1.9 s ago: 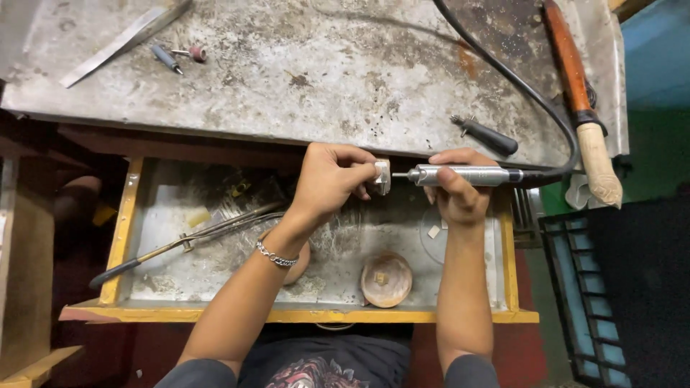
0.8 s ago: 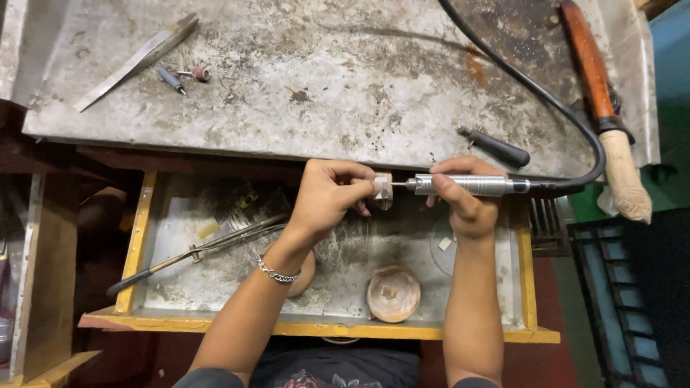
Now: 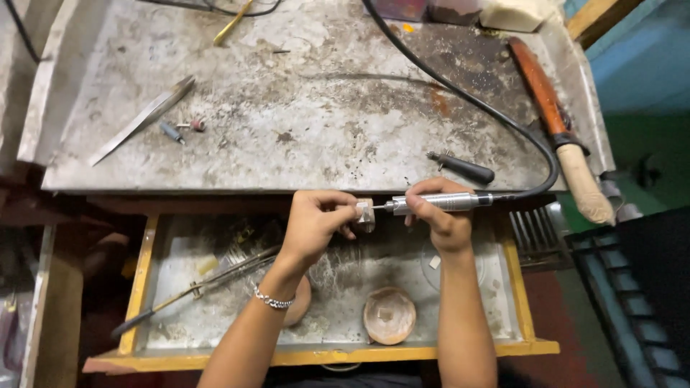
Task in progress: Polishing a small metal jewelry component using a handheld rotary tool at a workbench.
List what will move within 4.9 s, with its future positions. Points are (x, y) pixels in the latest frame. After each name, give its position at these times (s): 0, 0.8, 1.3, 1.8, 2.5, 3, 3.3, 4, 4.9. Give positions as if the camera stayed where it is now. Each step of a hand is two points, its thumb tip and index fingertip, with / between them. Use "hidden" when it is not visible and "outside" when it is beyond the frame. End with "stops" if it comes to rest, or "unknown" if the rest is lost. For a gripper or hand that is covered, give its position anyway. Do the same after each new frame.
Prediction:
right hand: (405, 195)/(405, 191) (420, 197)/(419, 191) (416, 195)/(419, 198) (411, 194)/(414, 197) (416, 196)/(418, 200) (415, 196)/(417, 200) (415, 196)/(417, 200) (414, 194)/(414, 198) (415, 199)/(418, 203)

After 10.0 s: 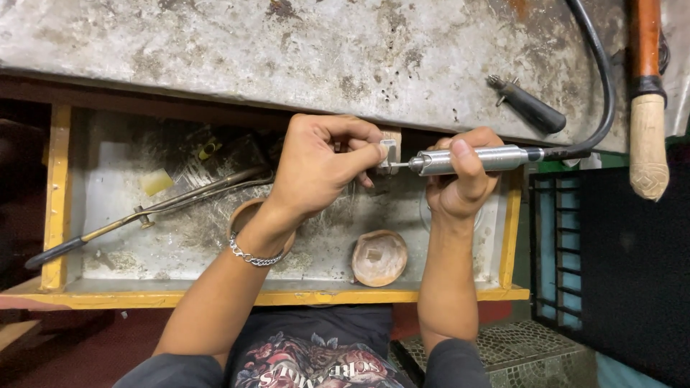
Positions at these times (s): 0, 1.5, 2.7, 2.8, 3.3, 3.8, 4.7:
small silver jewelry piece: (388, 153) (388, 156) (391, 156) (390, 155) (400, 146) (398, 147) (396, 150)
silver rotary tool handpiece: (475, 160) (479, 162) (482, 160) (477, 160) (497, 145) (488, 148) (488, 158)
left hand: (382, 152)/(387, 146) (382, 152)/(386, 146) (388, 147)/(385, 142) (387, 149)/(384, 142) (397, 137)/(398, 133) (391, 138)/(397, 134) (383, 145)/(397, 137)
right hand: (458, 144)/(457, 155) (470, 143)/(458, 150) (467, 143)/(460, 149) (463, 144)/(457, 150) (478, 124)/(472, 136) (469, 128)/(463, 142) (478, 140)/(461, 143)

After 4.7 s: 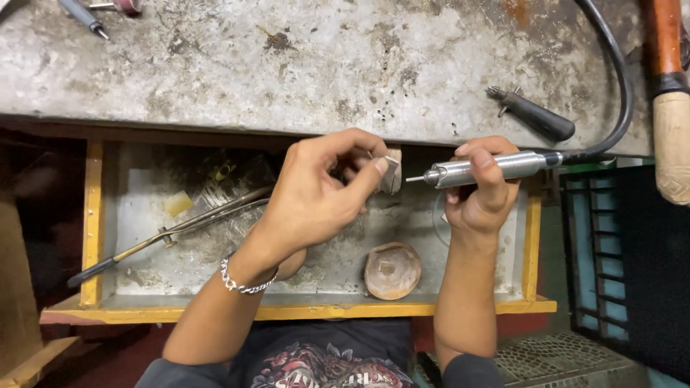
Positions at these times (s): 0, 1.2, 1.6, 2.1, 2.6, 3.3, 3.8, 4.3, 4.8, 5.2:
small silver jewelry piece: (389, 168) (375, 166) (373, 162) stops
silver rotary tool handpiece: (491, 169) (472, 168) (463, 171) stops
left hand: (376, 164)/(390, 155) (372, 159)/(371, 152) (369, 157)/(369, 151) (367, 154)/(366, 146) stops
right hand: (479, 152)/(463, 155) (455, 151)/(449, 152) (446, 154)/(443, 154) (448, 151)/(446, 156) (449, 152)/(447, 155) (450, 153)/(449, 161) stops

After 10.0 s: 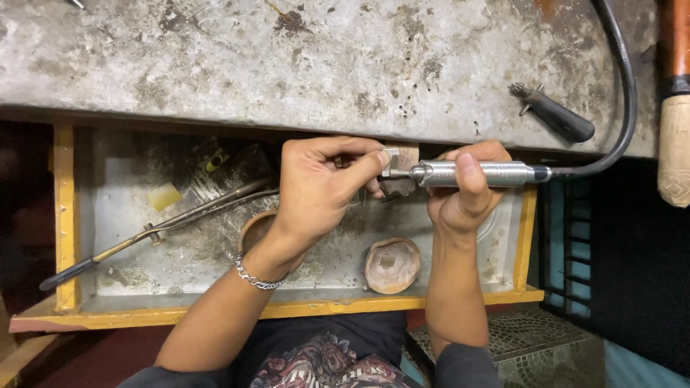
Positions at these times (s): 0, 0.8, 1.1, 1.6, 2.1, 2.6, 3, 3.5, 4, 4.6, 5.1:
silver rotary tool handpiece: (479, 174) (480, 175) (479, 176) (477, 174) (495, 180) (483, 175) (481, 170) (480, 174) (483, 176) (485, 172) (479, 169)
right hand: (465, 156)/(459, 161) (466, 156)/(459, 162) (465, 157)/(457, 162) (466, 157)/(460, 162) (501, 164)/(479, 162) (474, 158)/(464, 159) (471, 153)/(462, 155) (477, 155)/(468, 160) (478, 157)/(463, 161) (481, 154)/(466, 158) (472, 152)/(461, 152)

